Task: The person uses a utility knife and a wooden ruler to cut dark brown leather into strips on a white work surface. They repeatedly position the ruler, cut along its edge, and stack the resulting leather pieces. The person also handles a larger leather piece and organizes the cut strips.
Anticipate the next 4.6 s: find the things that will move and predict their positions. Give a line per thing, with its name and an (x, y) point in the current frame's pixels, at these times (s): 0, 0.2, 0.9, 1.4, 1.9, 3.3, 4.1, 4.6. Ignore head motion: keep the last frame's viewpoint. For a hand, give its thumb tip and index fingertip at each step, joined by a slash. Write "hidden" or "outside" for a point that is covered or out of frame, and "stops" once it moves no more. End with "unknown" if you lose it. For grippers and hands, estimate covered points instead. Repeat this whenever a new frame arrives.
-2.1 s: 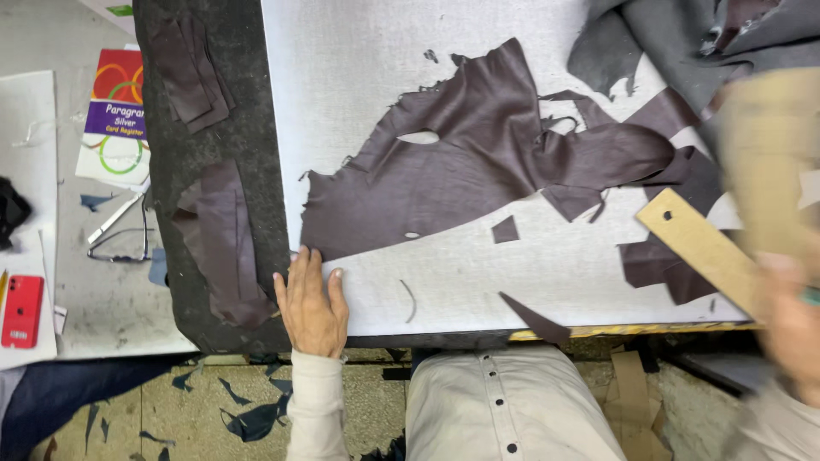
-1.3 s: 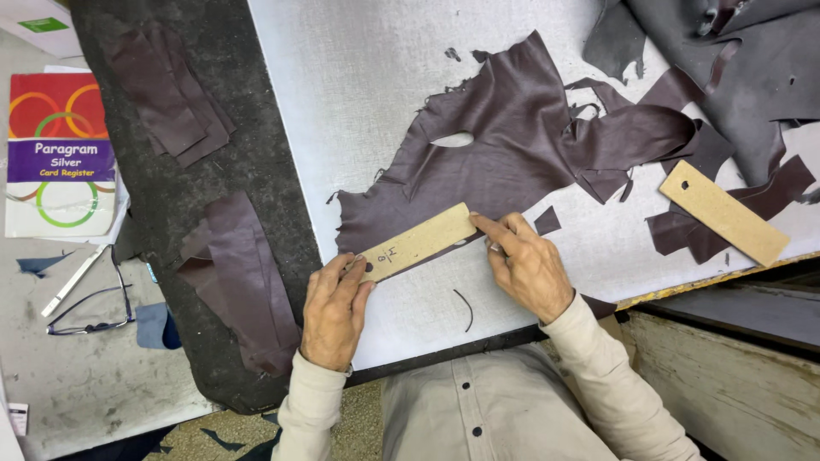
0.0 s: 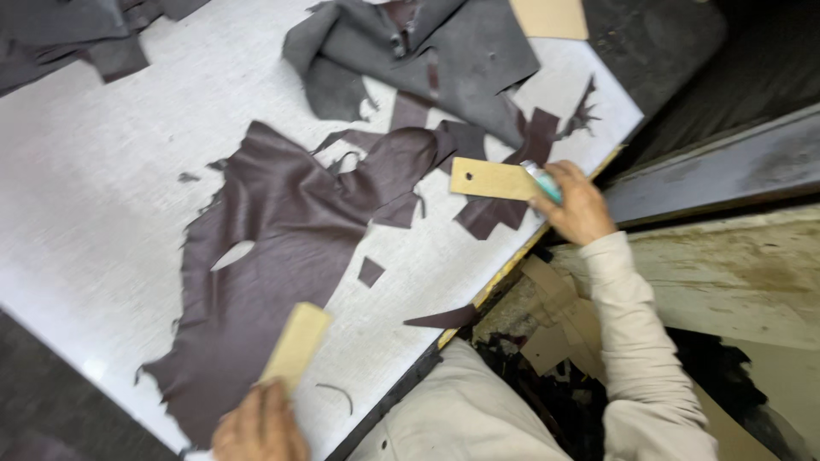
narrow wooden ruler with handwritten marking: (292, 352) (351, 361) (331, 384) stops
wide plain wooden ruler with a hole: (502, 181) (499, 173) (223, 357) (240, 354) (238, 353) (258, 334) (238, 356) (241, 354)
left hand: (283, 401)/(269, 377) (339, 411)/(334, 385) (225, 427)/(201, 412) (215, 423)/(202, 412) (214, 427)/(192, 412) (369, 379)/(289, 341) (355, 377)/(277, 339) (348, 358)/(288, 290)
right hand: (535, 197)/(554, 163) (536, 194)/(549, 184) (299, 288)/(280, 281) (358, 316)/(317, 301) (367, 318)/(321, 289) (220, 376)/(182, 376) (336, 270)/(315, 256) (315, 294)/(305, 271)

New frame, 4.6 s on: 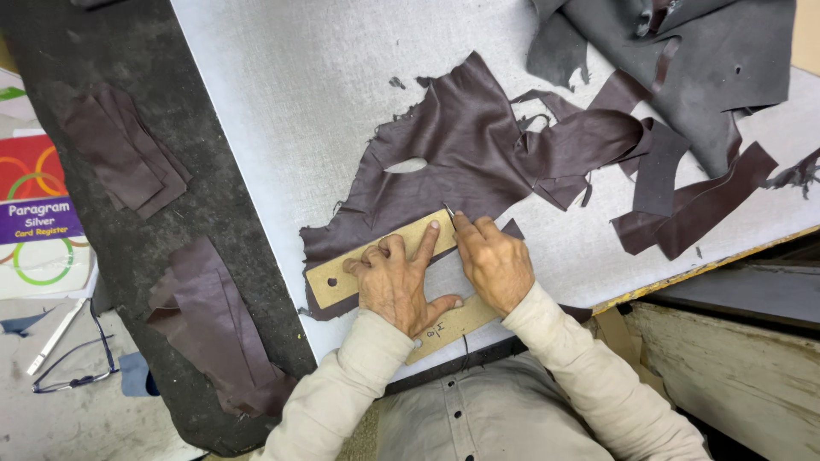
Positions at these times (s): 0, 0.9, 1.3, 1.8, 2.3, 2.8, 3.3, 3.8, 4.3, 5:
wide plain wooden ruler with a hole: (382, 259) (406, 248) (404, 252) (410, 249) (405, 248) (406, 249) (401, 250) (415, 301) (450, 247) (477, 236)
rectangular dark brown leather strip: hidden hidden hidden hidden hidden hidden hidden (382, 247) (375, 252) (332, 285)
left hand: (459, 307)/(432, 223) (393, 255)/(429, 231) (376, 261)/(433, 234) (372, 283)/(435, 236) (380, 281)/(427, 228) (378, 287)/(420, 234) (373, 256)/(415, 228) (378, 314)/(374, 284) (336, 285)/(318, 286) (314, 290)/(319, 280)
right hand: (459, 236)/(459, 211) (396, 334)/(394, 306) (323, 310)/(322, 293) (350, 348)/(342, 325) (363, 306)/(356, 295) (357, 318)/(342, 307) (496, 265)/(499, 253) (448, 299)/(446, 256) (510, 260)/(509, 255) (344, 264)/(336, 243)

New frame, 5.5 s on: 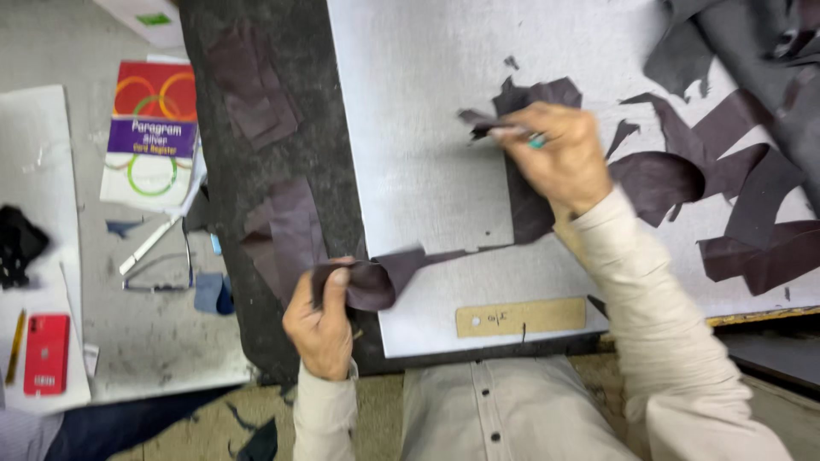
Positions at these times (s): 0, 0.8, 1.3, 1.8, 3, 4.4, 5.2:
wide plain wooden ruler with a hole: (570, 233) (570, 233) (570, 233) (578, 220) (633, 97) (637, 99) (493, 207)
large irregular dark brown leather piece: (538, 166) (505, 160) (505, 160) (514, 166) (503, 168) (531, 179) (530, 164)
rectangular dark brown leather strip: (369, 278) (344, 314) (299, 255) stops
left hand: (337, 278)/(341, 270) (315, 335)/(313, 320) (298, 335)/(275, 327) (448, 206)/(418, 188) (358, 214)/(330, 186) (482, 269)/(425, 217) (426, 236)/(417, 203)
right hand: (503, 125)/(504, 115) (383, 285)/(380, 273) (506, 255)/(517, 222) (589, 274)/(619, 239) (602, 204)/(612, 200) (680, 138)/(692, 143) (562, 239)/(565, 211)

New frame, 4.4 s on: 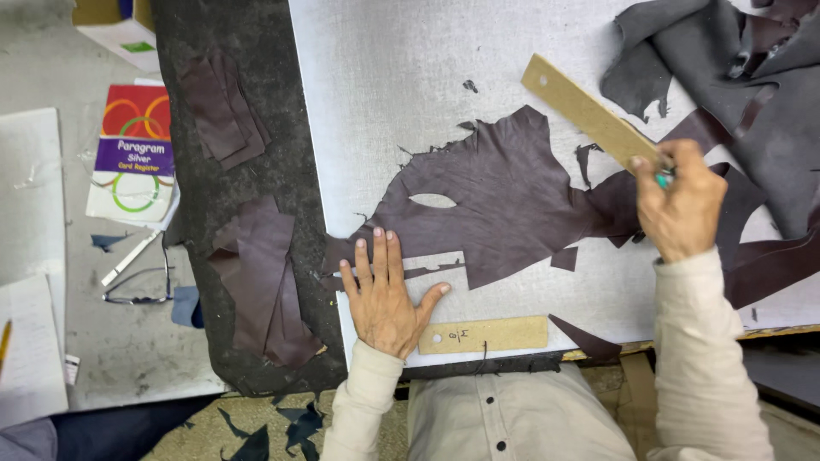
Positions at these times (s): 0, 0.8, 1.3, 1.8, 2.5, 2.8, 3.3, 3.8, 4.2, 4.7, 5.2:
wide plain wooden ruler with a hole: (597, 119) (456, 225) (444, 233) (443, 231) (445, 232) (449, 234) (448, 241) (443, 237) (440, 240) (472, 234) (468, 235)
large irregular dark brown leather piece: (493, 199) (493, 180) stops
left hand: (447, 287)/(390, 235) (393, 253)/(384, 221) (383, 263)/(374, 231) (381, 264)/(374, 234) (505, 313)/(456, 240) (510, 332)/(470, 257) (508, 332)/(465, 260) (501, 314)/(470, 246) (459, 247)/(503, 223) (440, 243)/(497, 221) (431, 240)/(499, 219)
right hand: (640, 158)/(653, 162) (525, 258)/(527, 230) (522, 278)/(515, 239) (528, 279)/(516, 238) (519, 234)/(519, 214) (415, 226)/(399, 208) (425, 242)/(409, 222) (560, 224)/(543, 203) (530, 239)/(528, 217) (543, 295)/(550, 275) (383, 274)/(388, 258)

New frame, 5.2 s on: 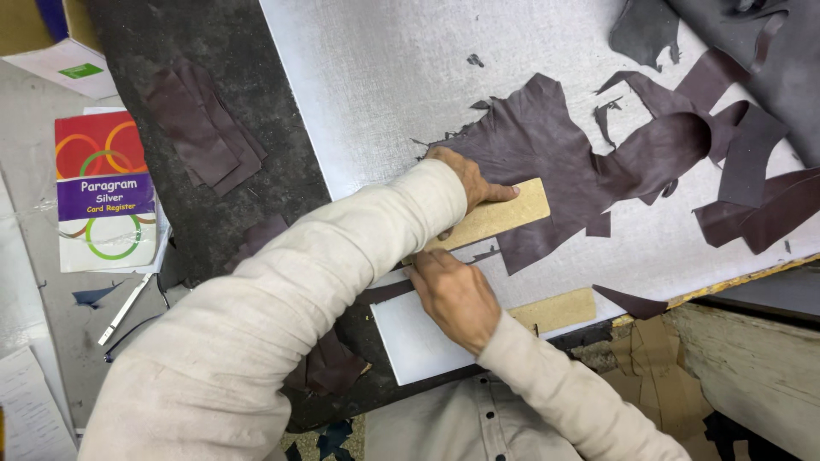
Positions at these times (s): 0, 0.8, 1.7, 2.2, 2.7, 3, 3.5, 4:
wide plain wooden ruler with a hole: (487, 216) (490, 219) (462, 217) (492, 270) (495, 273) (496, 273) stops
large irregular dark brown leather piece: (525, 154) (525, 154) (525, 154) (525, 154) (525, 154) (506, 159) stops
rectangular dark brown leather strip: hidden hidden hidden (467, 212) (409, 235) (343, 283) (273, 272) (268, 250)
left hand: (451, 229)/(515, 195) (455, 233)/(516, 197) (452, 245)/(495, 204) (429, 244)/(392, 223) (371, 249)/(354, 221) (292, 289)/(303, 259) (238, 258)/(220, 220) (362, 281)/(351, 264)
right hand: (413, 274)/(414, 256) (461, 275)/(452, 260) (598, 233)/(599, 210) (547, 288)/(539, 245) (539, 275)/(531, 238) (479, 213)/(472, 178) (488, 224)/(482, 187) (524, 298)/(534, 255)

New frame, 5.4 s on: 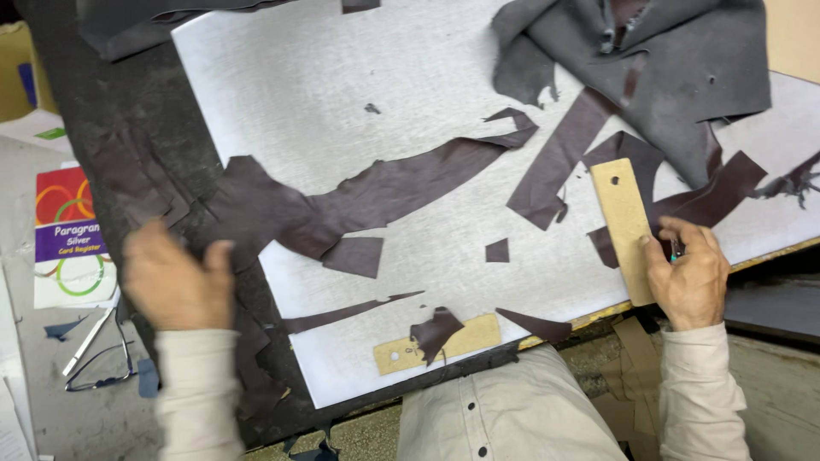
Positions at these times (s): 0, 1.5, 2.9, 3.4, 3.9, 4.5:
wide plain wooden ruler with a hole: (625, 230) (630, 230) (402, 211) (403, 219) stops
large irregular dark brown leather piece: (301, 218) (271, 245) (258, 247) (258, 247) (259, 242) (255, 241)
left hand: (228, 250)/(158, 226) (378, 275)/(335, 227) (351, 266)/(329, 243) (355, 267)/(346, 254) (428, 268)/(396, 232) (393, 262)/(376, 239)
right hand: (647, 233)/(665, 221) (475, 170)/(485, 165) (492, 219)/(485, 197) (492, 261)/(484, 244) (521, 205)/(524, 177) (502, 243)/(486, 208)

